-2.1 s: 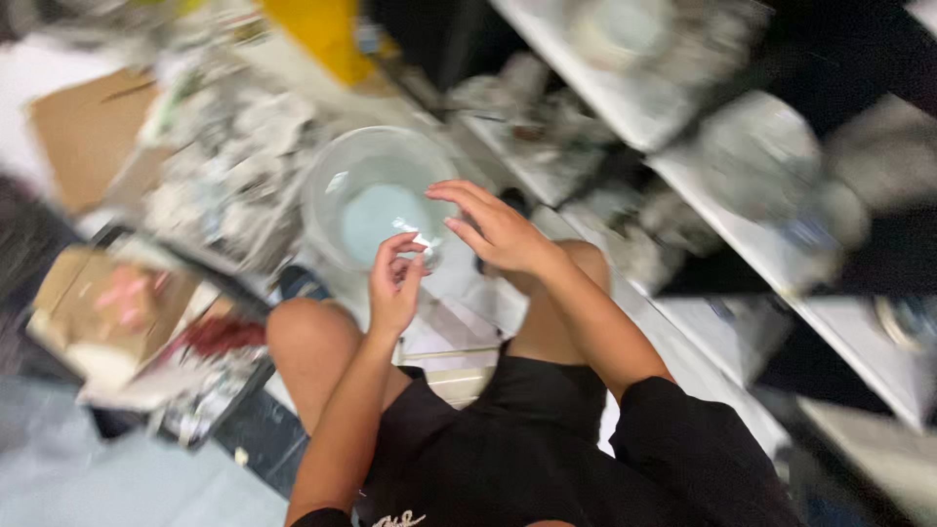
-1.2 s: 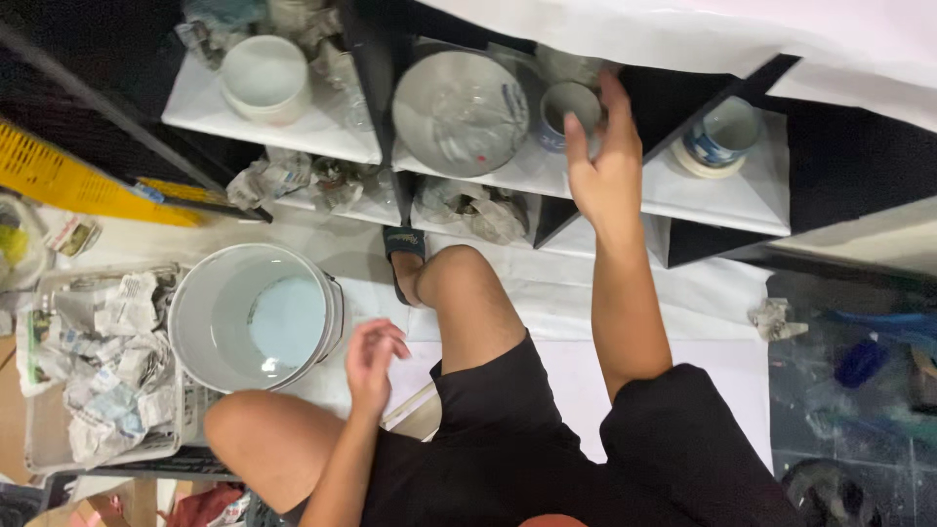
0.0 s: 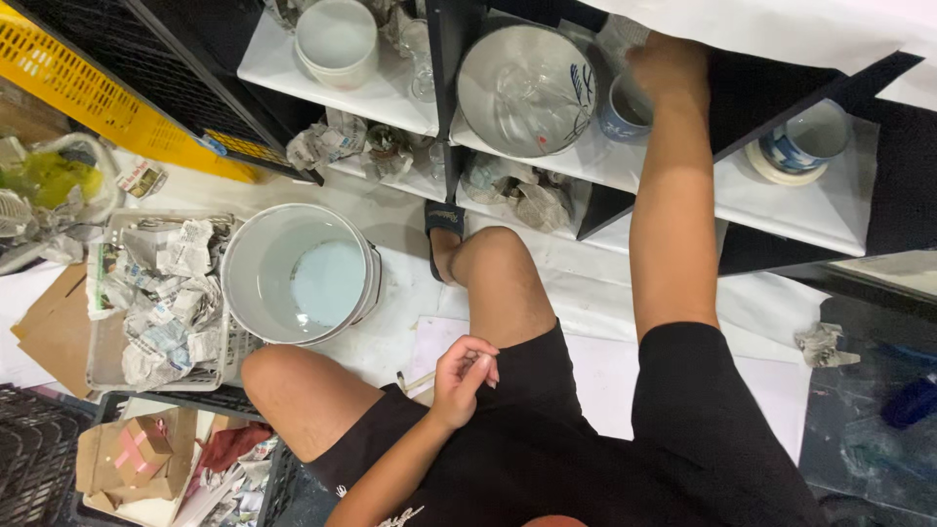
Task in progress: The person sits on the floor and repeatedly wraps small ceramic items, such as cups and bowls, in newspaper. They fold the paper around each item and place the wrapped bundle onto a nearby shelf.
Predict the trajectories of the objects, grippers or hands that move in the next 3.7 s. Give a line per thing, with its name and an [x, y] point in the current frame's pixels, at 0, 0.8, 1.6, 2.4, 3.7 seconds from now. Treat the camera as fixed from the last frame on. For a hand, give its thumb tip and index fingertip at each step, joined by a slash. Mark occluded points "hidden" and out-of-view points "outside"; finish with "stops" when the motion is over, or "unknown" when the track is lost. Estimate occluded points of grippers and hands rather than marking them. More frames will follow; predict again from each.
newspaper sheet: [621, 40] [625, 27] [622, 30] [368, 283] [426, 322]
clear glass with blue pattern: hidden hidden hidden [343, 312] [445, 304]
left hand: [487, 360]/[494, 357] [493, 357]/[499, 353] [484, 362]/[492, 358] [408, 336]/[378, 299] [400, 302]/[418, 279]
right hand: [628, 53]/[650, 32] [623, 47]/[670, 8] [653, 16]/outside [409, 271]/[384, 253] [481, 318]/[481, 307]

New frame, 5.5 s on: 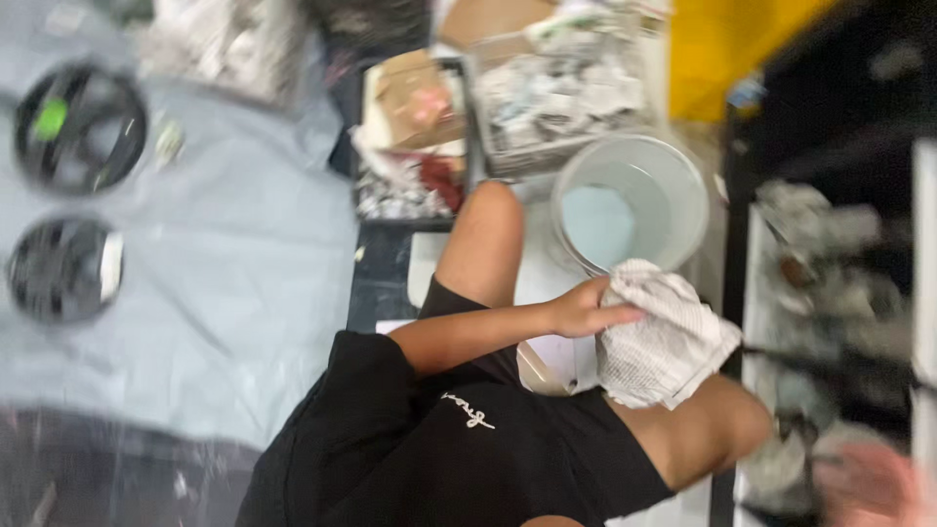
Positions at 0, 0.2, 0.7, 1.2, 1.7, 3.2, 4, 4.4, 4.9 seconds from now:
newspaper sheet: [662, 337] [616, 294] [568, 220] [593, 201] [593, 182] [594, 191] [610, 230] [602, 246] [599, 239]
left hand: [635, 318]/[653, 293] [593, 297]/[603, 265] [537, 212]/[534, 198] [584, 242]/[583, 201] [540, 174]/[540, 172] [568, 191]/[572, 180] [574, 214]/[586, 208] [581, 228]/[578, 220] [573, 197]/[591, 182]

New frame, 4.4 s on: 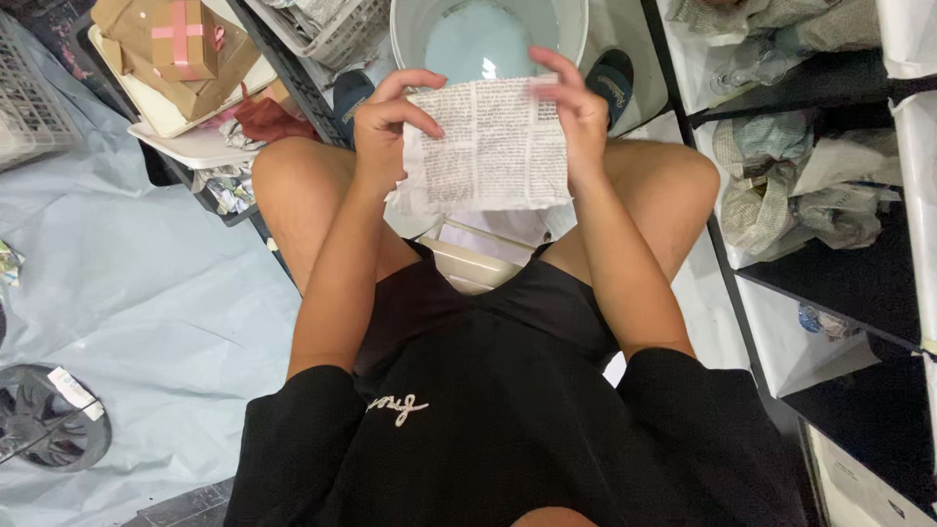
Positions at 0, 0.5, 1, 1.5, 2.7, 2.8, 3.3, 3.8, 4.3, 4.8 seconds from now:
newspaper sheet: [485, 146] [478, 136] [467, 103] [479, 90] [454, 115] [454, 116] [429, 136] [512, 154] [530, 115] [485, 127]
left hand: [449, 138]/[439, 132] [417, 106]/[428, 71] [416, 80]/[425, 75] [476, 140]/[441, 49] [430, 136]/[434, 117] [433, 134]/[438, 117] [437, 142]/[440, 127] [479, 125]/[479, 118] [490, 130]/[489, 109] [444, 122]/[443, 119]
right hand: [543, 99]/[537, 73] [534, 86]/[553, 44] [501, 120]/[499, 107] [495, 106]/[499, 95] [463, 118]/[458, 87] [454, 118]/[446, 99] [450, 137]/[440, 122] [560, 111]/[563, 96] [580, 99]/[597, 85] [482, 88]/[491, 54]

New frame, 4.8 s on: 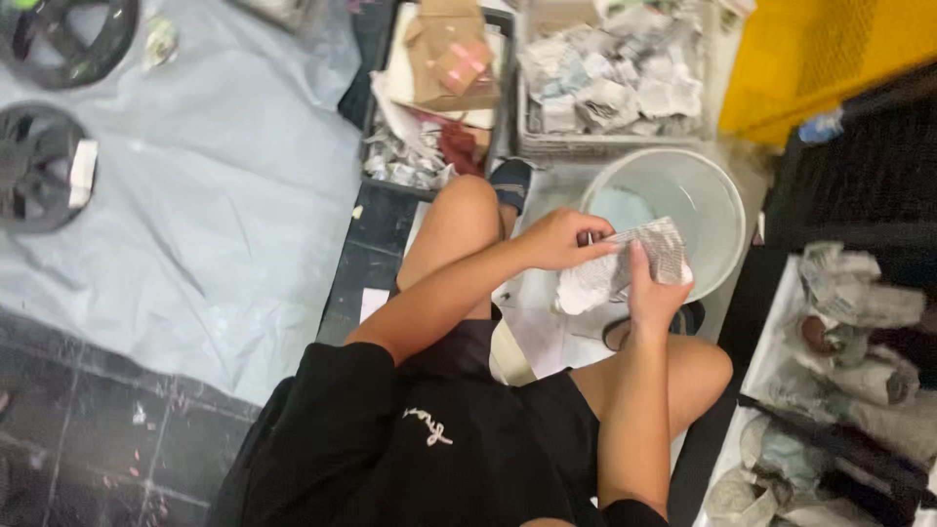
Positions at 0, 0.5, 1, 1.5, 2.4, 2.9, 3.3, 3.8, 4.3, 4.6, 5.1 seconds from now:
newspaper sheet: [625, 263] [637, 263] [665, 285] [662, 286] [653, 258] [644, 261] [647, 250] [642, 259] [623, 281] [631, 273] [634, 253]
left hand: [610, 241]/[606, 238] [618, 253]/[602, 250] [625, 281]/[613, 274] [626, 283]/[623, 275] [599, 261]/[590, 258] [617, 275]/[621, 255] [635, 249]/[626, 244] [628, 256]/[625, 257] [617, 250]/[644, 252] [611, 251]/[635, 265] [616, 243]/[623, 232]
right hand: [639, 238]/[660, 223] [650, 241]/[668, 230] [665, 272]/[673, 266] [657, 270]/[665, 261] [690, 238]/[698, 225] [672, 252]/[668, 248] [644, 270]/[642, 273] [643, 273]/[644, 263] [642, 273]/[645, 260] [663, 273]/[662, 257] [637, 257]/[644, 246]

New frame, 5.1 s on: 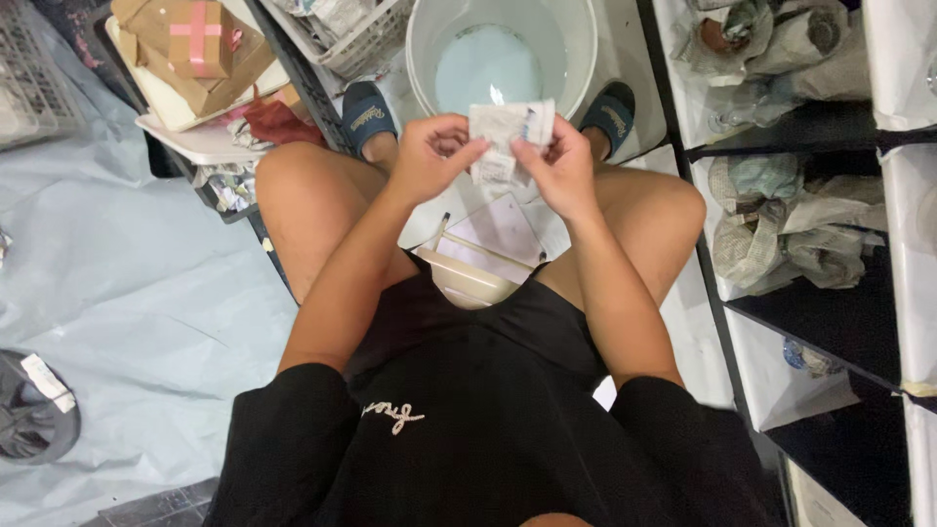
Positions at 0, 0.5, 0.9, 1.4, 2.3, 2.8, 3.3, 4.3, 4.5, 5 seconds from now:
newspaper sheet: [508, 141] [454, 147] [456, 156] [444, 147] [464, 164] [555, 147] [506, 153] [505, 120] [501, 120] [481, 132]
low beige stool: [471, 283] [471, 283] [471, 283] [471, 283] [471, 283] [471, 283] [492, 277] [478, 268] stops
left hand: [483, 144]/[484, 127] [434, 162]/[432, 151] [418, 156]/[433, 148] [419, 187]/[418, 156] [449, 171]/[444, 162] [524, 238]/[521, 232] [524, 264]/[512, 267] [488, 143]/[482, 126] [487, 136]/[487, 138] [468, 156]/[451, 141]
right hand: [513, 144]/[515, 126] [463, 155]/[462, 147] [464, 147]/[454, 132] [454, 139]/[451, 115] [476, 151]/[479, 141] [562, 129]/[572, 121] [517, 149]/[525, 137] [512, 121]/[526, 83] [508, 118]/[521, 79] [485, 123]/[491, 91]

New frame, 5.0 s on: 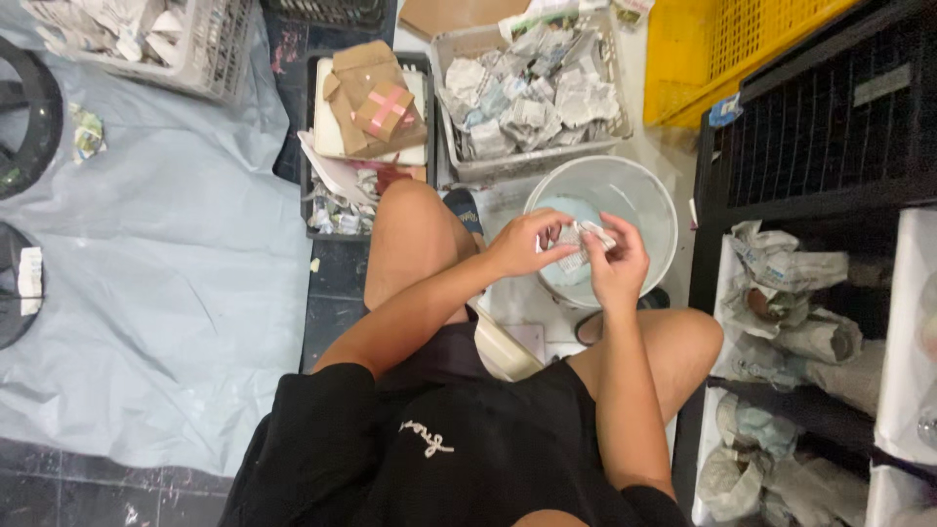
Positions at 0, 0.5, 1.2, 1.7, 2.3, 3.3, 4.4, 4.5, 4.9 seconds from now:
newspaper sheet: [586, 242] [588, 253] [585, 251] [583, 250] [581, 222] [569, 238] [671, 111] [588, 82] hidden
left hand: [572, 252]/[562, 236] [572, 253]/[572, 247] [565, 258]/[569, 248] [556, 249]/[577, 236] [567, 232]/[568, 216] [566, 235]/[568, 224] [527, 187]/[547, 176] [526, 185]/[546, 179] [578, 224]/[590, 230]
right hand: [588, 237]/[603, 219] [581, 247]/[582, 235] [602, 234]/[595, 237] [586, 245]/[586, 236] [585, 246]/[610, 221] [570, 249]/[571, 236] [624, 132]/[654, 103] [585, 128]/[612, 98] [622, 179]/[643, 147]

